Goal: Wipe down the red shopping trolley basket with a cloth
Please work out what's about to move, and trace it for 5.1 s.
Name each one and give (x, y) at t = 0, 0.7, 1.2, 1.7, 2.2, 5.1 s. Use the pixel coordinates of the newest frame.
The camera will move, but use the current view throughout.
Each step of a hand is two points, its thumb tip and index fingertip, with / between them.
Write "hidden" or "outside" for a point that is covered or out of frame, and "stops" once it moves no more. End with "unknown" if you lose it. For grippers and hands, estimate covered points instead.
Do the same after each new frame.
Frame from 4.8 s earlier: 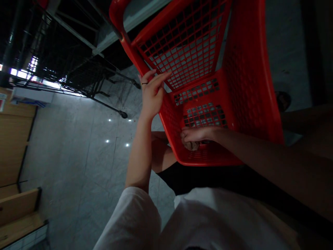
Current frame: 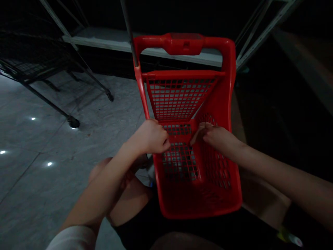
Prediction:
red shopping trolley: (188, 125) (208, 128) (208, 128) (203, 127) (195, 128) (198, 125)
beige cleaning cloth: (199, 132) (201, 141) (202, 126) (214, 122) (211, 119) (220, 142)
left hand: (167, 139)/(160, 141) (211, 145)/(209, 142) (200, 126)/(204, 117) (214, 116)/(217, 115) (213, 123)/(214, 115) (222, 141)/(224, 138)
right hand: (207, 136)/(204, 141) (214, 140)/(204, 139) (224, 128)/(238, 108) (236, 105)/(254, 83) (230, 106)/(246, 83) (235, 108)/(252, 83)

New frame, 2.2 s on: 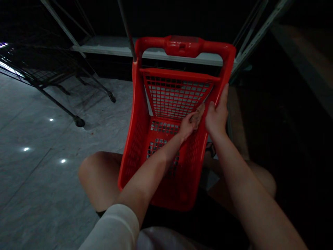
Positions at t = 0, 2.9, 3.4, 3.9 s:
red shopping trolley: (172, 125) (177, 123) (179, 122) (178, 124)
beige cleaning cloth: (197, 118) (201, 140) (201, 149) (183, 183)
left hand: (199, 122)/(200, 114) (203, 139)/(205, 136) (203, 147)/(207, 148) (203, 161)/(204, 160)
right hand: (210, 104)/(223, 81) (215, 106)/(230, 81) (216, 105)/(232, 82) (217, 107)/(232, 83)

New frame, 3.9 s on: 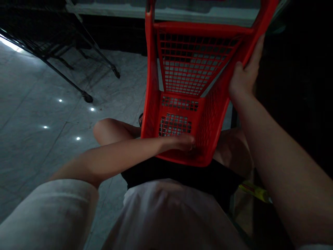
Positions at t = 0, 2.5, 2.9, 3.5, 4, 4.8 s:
red shopping trolley: (190, 90) (183, 86) (187, 87) (180, 103) (178, 105) (178, 107)
beige cleaning cloth: (191, 145) (169, 104) (193, 111) (193, 67) (188, 85) hidden
left hand: (213, 125)/(214, 125) (165, 110)/(169, 101) (189, 115)/(196, 110) (180, 81)/(192, 64) (186, 85)/(194, 87) unknown
right hand: (237, 69)/(263, 34) (225, 76)/(247, 39) (228, 74)/(249, 41) (221, 73)/(242, 42) (221, 74)/(241, 48) (222, 73)/(242, 46)

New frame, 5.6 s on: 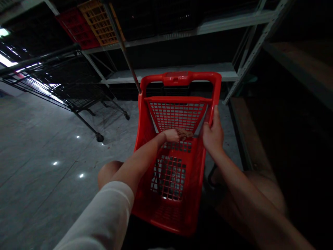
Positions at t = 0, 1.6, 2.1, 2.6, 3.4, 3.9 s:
red shopping trolley: (174, 149) (179, 147) (183, 147) (184, 146) (190, 144) (189, 140)
beige cleaning cloth: (184, 135) hidden hidden (176, 122) (180, 121) (199, 125)
right hand: (206, 124)/(216, 105) (209, 121)/(219, 102) (212, 121)/(223, 102) (214, 122)/(224, 100) (182, 115)/(180, 114) (199, 128)/(206, 123)

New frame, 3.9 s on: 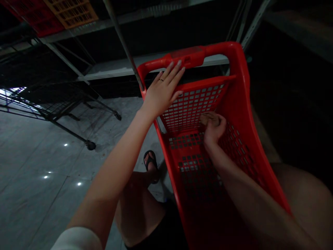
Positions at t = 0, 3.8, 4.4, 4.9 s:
beige cleaning cloth: (208, 119) hidden (209, 94) (200, 130)
left hand: (179, 93)/(186, 71) (170, 106)/(191, 88) stops

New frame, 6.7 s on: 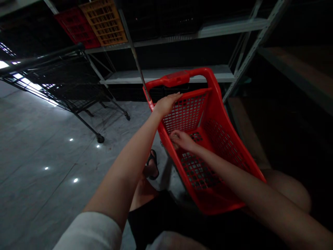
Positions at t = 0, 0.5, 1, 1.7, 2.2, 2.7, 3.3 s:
red shopping trolley: (200, 139) (201, 137) (201, 133) (190, 121) (175, 119) (170, 120) (165, 120)
beige cleaning cloth: (174, 140) (168, 152) (175, 149) (218, 139) (182, 128) (217, 138) (201, 144)
left hand: (173, 102)/(183, 95) (167, 99)/(175, 95) (168, 119)/(171, 119) (170, 115)/(170, 115) (168, 126)/(167, 125) (160, 128)/(160, 128) (146, 130)/(147, 128)
right hand: (172, 138)/(170, 137) (172, 168)/(162, 164) (183, 163)/(172, 157) (218, 150)/(209, 139) (187, 139)/(177, 130) (223, 152)/(212, 140) (211, 159)/(200, 151)

